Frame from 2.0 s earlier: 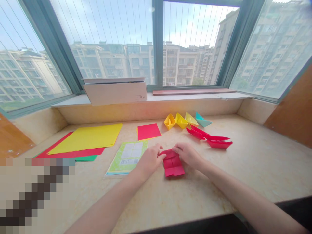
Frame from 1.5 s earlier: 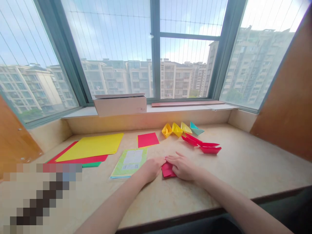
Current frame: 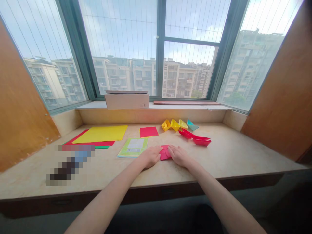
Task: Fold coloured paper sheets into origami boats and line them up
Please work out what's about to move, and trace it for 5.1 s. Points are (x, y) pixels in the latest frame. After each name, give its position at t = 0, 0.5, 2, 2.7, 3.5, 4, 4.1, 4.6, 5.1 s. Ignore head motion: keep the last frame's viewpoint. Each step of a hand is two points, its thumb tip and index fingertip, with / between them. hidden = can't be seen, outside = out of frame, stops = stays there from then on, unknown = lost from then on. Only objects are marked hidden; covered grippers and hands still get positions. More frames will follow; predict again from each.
red origami paper: (165, 153) (165, 152) (162, 139) (165, 146) (164, 144) (163, 145) stops
left hand: (160, 155)/(164, 150) (163, 155)/(164, 154) (162, 137)/(161, 137) (165, 143)/(167, 144) (164, 140)/(166, 144) (166, 140)/(166, 139) (165, 140)/(165, 138) (161, 138)/(162, 138) (162, 140)/(163, 141)
right hand: (169, 151)/(165, 150) (167, 155)/(164, 151) (170, 137)/(170, 132) (168, 141)/(166, 141) (168, 133)/(165, 136) (165, 136)/(161, 136) (166, 136)/(164, 132) (166, 144)/(162, 139) (166, 146)/(165, 145)

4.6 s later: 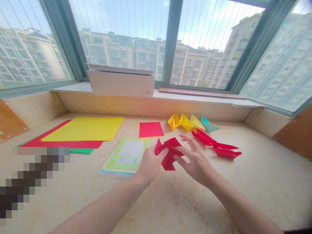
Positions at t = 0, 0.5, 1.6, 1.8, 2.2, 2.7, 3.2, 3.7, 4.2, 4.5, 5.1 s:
red origami paper: (169, 153) (170, 155) (170, 149) (170, 148) (171, 148) (170, 146) (172, 149) (172, 148) (174, 155) (176, 159) (178, 166)
left hand: (170, 148)/(171, 147) (173, 152)/(173, 151) (172, 150)/(173, 144) (173, 150)/(173, 144) (175, 153)/(176, 147) (173, 152)/(175, 147) (174, 150)/(176, 147) (174, 149)/(176, 146) (175, 157)/(177, 155) (176, 162)/(180, 159) (179, 169)/(181, 169)
right hand: (177, 157)/(171, 149) (177, 159)/(176, 158) (178, 153)/(178, 151) (178, 154)/(178, 149) (177, 153)/(179, 152) (176, 155)/(178, 152) (182, 156)/(173, 153) (179, 164)/(169, 154) (184, 152)/(181, 143) (185, 150)/(180, 147) (181, 155)/(179, 151)

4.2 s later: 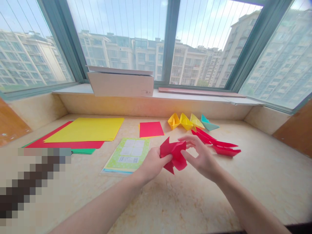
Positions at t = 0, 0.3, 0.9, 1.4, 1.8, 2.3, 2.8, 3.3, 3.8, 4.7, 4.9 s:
red origami paper: (174, 154) (176, 157) (178, 164) (175, 159) (175, 163) stops
left hand: (175, 156)/(177, 154) (176, 160)/(180, 158) (179, 167)/(181, 168) (180, 158)/(181, 160) (184, 164)/(182, 167) (183, 164)/(183, 159) (182, 170)/(181, 167) (181, 171)/(180, 169) stops
right hand: (183, 151)/(181, 142) (184, 148)/(180, 146) (181, 154)/(178, 149) (189, 146)/(177, 139) (179, 157)/(173, 143) (177, 158)/(173, 143) (178, 151)/(173, 153) (178, 150)/(177, 155) (181, 147)/(178, 152) stops

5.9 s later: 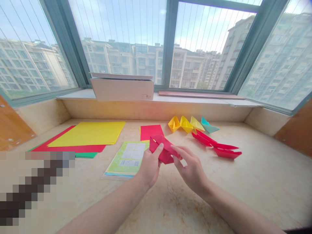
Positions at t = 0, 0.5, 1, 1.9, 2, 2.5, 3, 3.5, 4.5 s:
red origami paper: (164, 150) (164, 149) (166, 152) (165, 152) (166, 152) (167, 154) (168, 153) (169, 149) (176, 149)
left hand: (165, 143)/(165, 143) (164, 143)/(165, 142) (168, 146)/(168, 147) (168, 145)/(166, 146) (169, 145)/(167, 146) (168, 145)/(169, 147) (160, 141)/(166, 145) (166, 144)/(170, 146) (174, 151)/(173, 153)
right hand: (176, 157)/(169, 146) (177, 154)/(172, 147) (174, 153)/(173, 151) (174, 157)/(174, 161) (174, 157)/(176, 162) (174, 155)/(174, 160) (174, 154)/(172, 152) (179, 154)/(171, 151) (183, 147)/(183, 139)

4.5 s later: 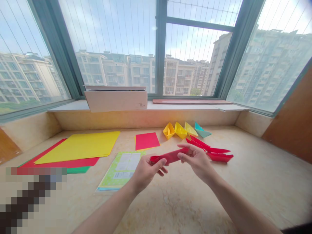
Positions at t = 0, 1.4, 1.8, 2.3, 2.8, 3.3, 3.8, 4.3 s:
red origami paper: (170, 157) (170, 159) (173, 165) (166, 158) (168, 157) (168, 162) (168, 161) (167, 155)
left hand: (168, 159)/(168, 161) (168, 156)/(169, 158) (174, 166)/(175, 164) (170, 161)/(169, 160) (169, 161)/(164, 154) (169, 159)/(165, 159) (168, 158)/(169, 162) (164, 154)/(166, 160)
right hand: (177, 154)/(177, 146) (174, 156)/(169, 152) (177, 156)/(173, 150) (170, 166)/(165, 156) (171, 164)/(165, 160) (172, 164)/(166, 162) (174, 162)/(172, 152) (178, 156)/(174, 143)

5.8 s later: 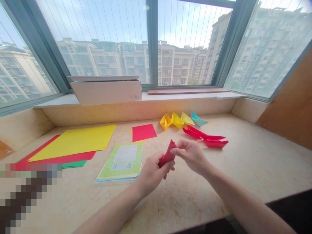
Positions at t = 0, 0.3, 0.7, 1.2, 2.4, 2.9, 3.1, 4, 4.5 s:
red origami paper: (168, 155) (169, 155) (172, 157) (175, 158) (169, 153) (168, 155) (166, 154) (165, 153) (167, 149)
left hand: (175, 161)/(172, 164) (176, 163)/(175, 172) (177, 167)/(175, 179) (177, 164)/(181, 174) (166, 159)/(171, 159) (166, 161)/(167, 160) (166, 160)/(167, 157) (171, 161)/(165, 145) (173, 164)/(169, 143)
right hand: (170, 149)/(176, 154) (170, 151)/(175, 155) (173, 151)/(175, 157) (176, 150)/(177, 156) (172, 152)/(168, 140) (169, 157)/(163, 156) (169, 156)/(165, 157) (171, 153)/(165, 153) (171, 155)/(164, 151)

